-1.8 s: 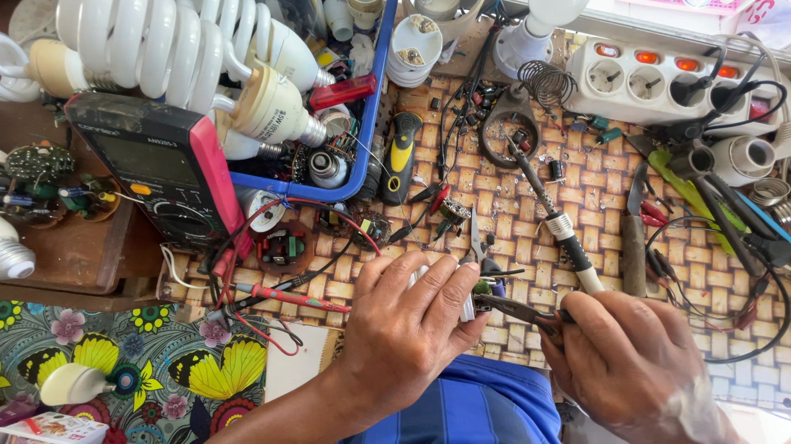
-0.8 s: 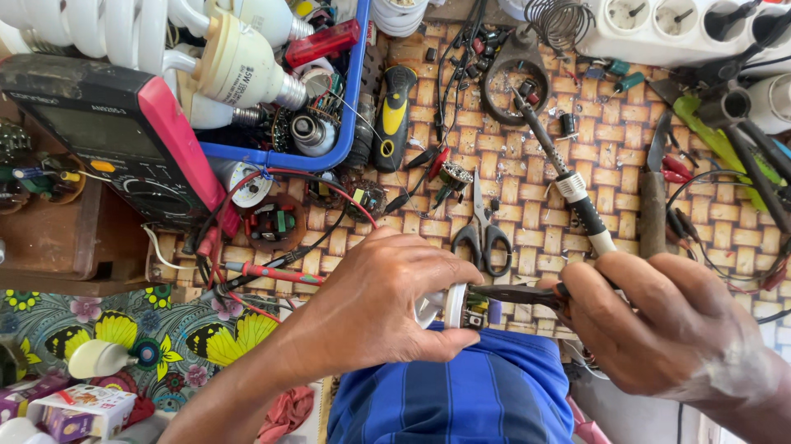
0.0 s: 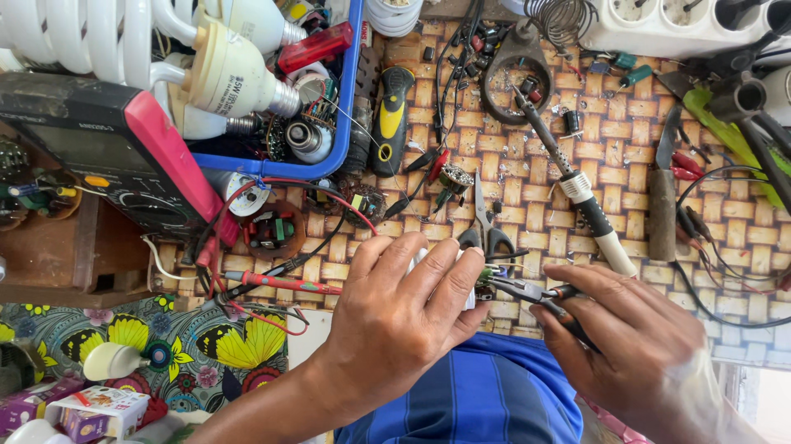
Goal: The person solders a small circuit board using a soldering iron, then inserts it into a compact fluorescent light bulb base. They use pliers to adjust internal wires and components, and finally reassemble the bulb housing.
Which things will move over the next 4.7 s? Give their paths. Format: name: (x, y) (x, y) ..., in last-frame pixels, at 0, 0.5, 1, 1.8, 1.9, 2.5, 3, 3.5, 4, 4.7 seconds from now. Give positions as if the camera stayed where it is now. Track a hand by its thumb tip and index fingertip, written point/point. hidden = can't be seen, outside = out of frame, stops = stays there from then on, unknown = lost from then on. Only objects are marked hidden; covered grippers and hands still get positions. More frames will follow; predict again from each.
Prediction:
white spiral CFL bulb with exposed circuit board: (455, 279) (463, 278) (462, 282) (463, 288) (460, 291) (455, 268) (490, 295) (512, 287) (560, 277) outside
black-handled needle-nose pliers: (544, 298) (544, 301) (539, 304) (530, 302) (530, 301) (557, 241) (613, 286) stops
left hand: (495, 296)/(477, 255) (495, 293)/(476, 255) (499, 297)/(477, 258) (496, 302)/(474, 257) (493, 304)/(477, 259) (499, 291)/(482, 232) (529, 327)/(520, 270) (531, 301)/(517, 252) (574, 283)/(567, 232) outside
right hand: (536, 308)/(560, 319) (537, 312)/(560, 323) (528, 314)/(563, 333) (520, 316)/(558, 325) (520, 313)/(558, 319) (543, 262)/(565, 256) (566, 277)/(543, 249) (604, 250)/(583, 243) (678, 226)/(643, 217) outside

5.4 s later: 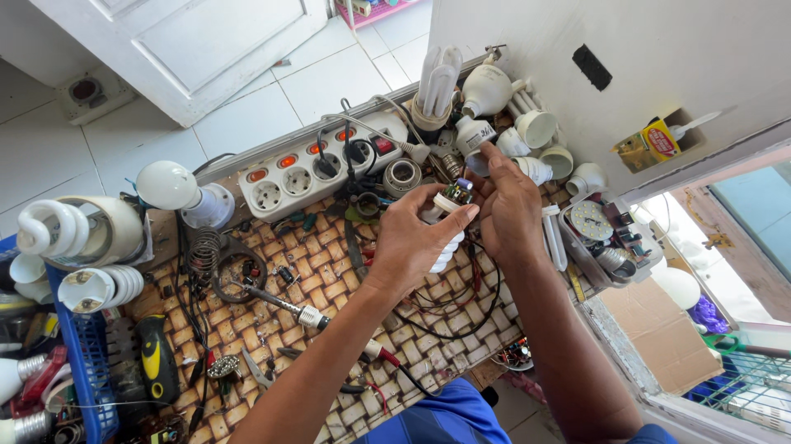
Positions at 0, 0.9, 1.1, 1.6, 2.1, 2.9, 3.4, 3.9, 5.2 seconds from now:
white spiral CFL bulb with exposed circuit board: (445, 222) (342, 304) (341, 311) (347, 326) (361, 324) (361, 345) (361, 345) (357, 348) (377, 326)
white plastic bulb base housing: (480, 162) (410, 230) (412, 235) (418, 241) (408, 257) (395, 245) (385, 274) (384, 287) (397, 269)
left hand: (468, 205)/(448, 190) (373, 309)/(352, 265) (372, 317)/(346, 270) (365, 315)/(357, 274) (364, 293)/(370, 266) (374, 329)/(380, 287) (382, 334)/(384, 302) (381, 335)/(383, 307) (408, 310)/(400, 283)
right hand: (496, 160)/(488, 145) (435, 236)/(416, 202) (437, 244)/(420, 208) (434, 249)/(419, 212) (420, 273)/(395, 235) (412, 255)/(385, 237) (396, 283)/(377, 252) (397, 299)/(383, 265) (408, 278)/(396, 246)

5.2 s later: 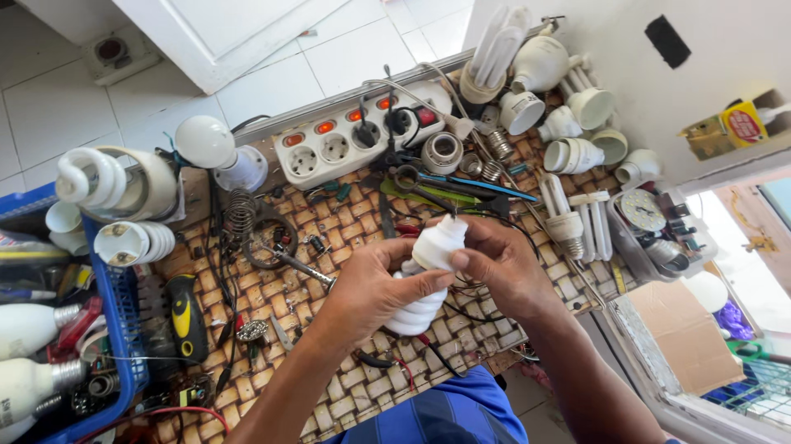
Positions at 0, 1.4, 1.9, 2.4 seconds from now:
white spiral CFL bulb with exposed circuit board: (417, 300) (482, 219) (457, 236) (497, 225)
white plastic bulb base housing: (440, 243) (500, 132) (489, 135) (542, 149)
left hand: (452, 285)/(441, 258) (519, 213)/(490, 194) (491, 231)/(469, 209) (535, 213)/(506, 191)
right hand: (453, 253)/(439, 220) (563, 156)/(568, 146) (492, 150)/(502, 136) (574, 153)/(583, 152)

